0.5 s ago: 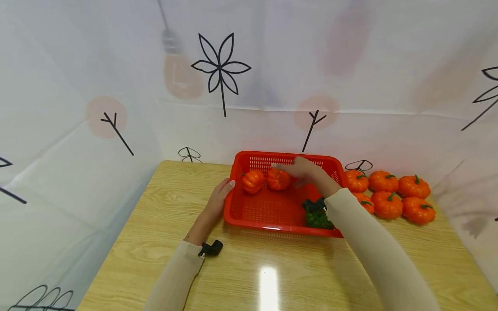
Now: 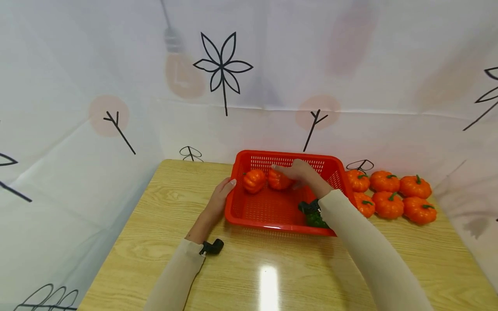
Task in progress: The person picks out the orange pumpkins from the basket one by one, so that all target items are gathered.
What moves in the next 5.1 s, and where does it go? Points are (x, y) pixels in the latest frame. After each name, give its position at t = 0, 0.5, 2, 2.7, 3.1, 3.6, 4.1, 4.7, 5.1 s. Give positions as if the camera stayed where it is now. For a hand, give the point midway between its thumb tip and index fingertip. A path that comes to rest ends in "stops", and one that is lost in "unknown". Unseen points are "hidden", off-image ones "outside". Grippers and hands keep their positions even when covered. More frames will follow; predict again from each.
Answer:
small orange pumpkin: (279, 179) (281, 182) (294, 181) (311, 190) (324, 199) (346, 210) (370, 216) (385, 221) (387, 224)
right hand: (290, 169) (292, 170) (299, 180) (314, 190) (326, 197) (346, 206) (369, 211) (383, 215) (392, 220)

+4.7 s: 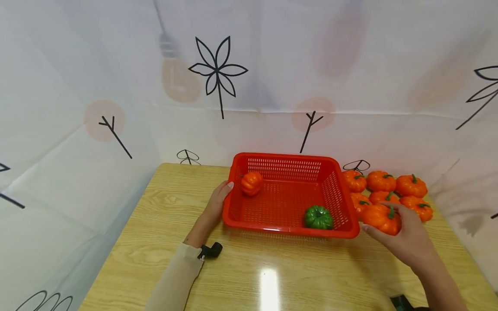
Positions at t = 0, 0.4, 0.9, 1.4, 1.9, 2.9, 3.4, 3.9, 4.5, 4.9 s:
small orange pumpkin: (381, 220) (384, 223) (377, 230) (370, 229) (370, 232) stops
right hand: (380, 215) (388, 219) (386, 228) (382, 226) (380, 225) (375, 203) (332, 181) (302, 175) (278, 175) (265, 176)

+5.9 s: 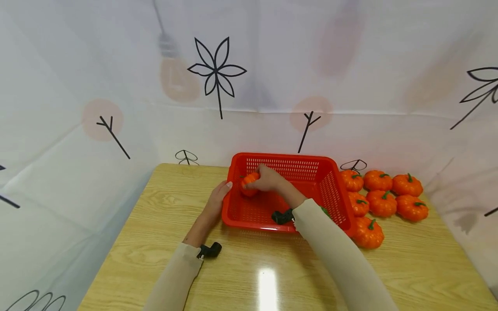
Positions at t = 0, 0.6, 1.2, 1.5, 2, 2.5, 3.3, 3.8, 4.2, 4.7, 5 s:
small orange pumpkin: (250, 183) (251, 177) (252, 171) (257, 177) (272, 187) (287, 199) (310, 213) (328, 214) (344, 213) (361, 212) (372, 215)
right hand: (257, 181) (258, 176) (258, 170) (263, 176) (279, 187) (295, 200) (320, 212) (334, 211) (349, 212) (368, 211) (376, 212)

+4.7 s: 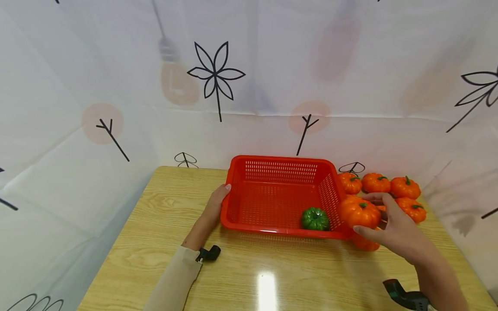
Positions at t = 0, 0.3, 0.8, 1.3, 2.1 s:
small orange pumpkin: (360, 214) (370, 216) (389, 216) (394, 221) (397, 228)
right hand: (366, 213) (374, 214) (395, 214) (401, 217) (407, 225)

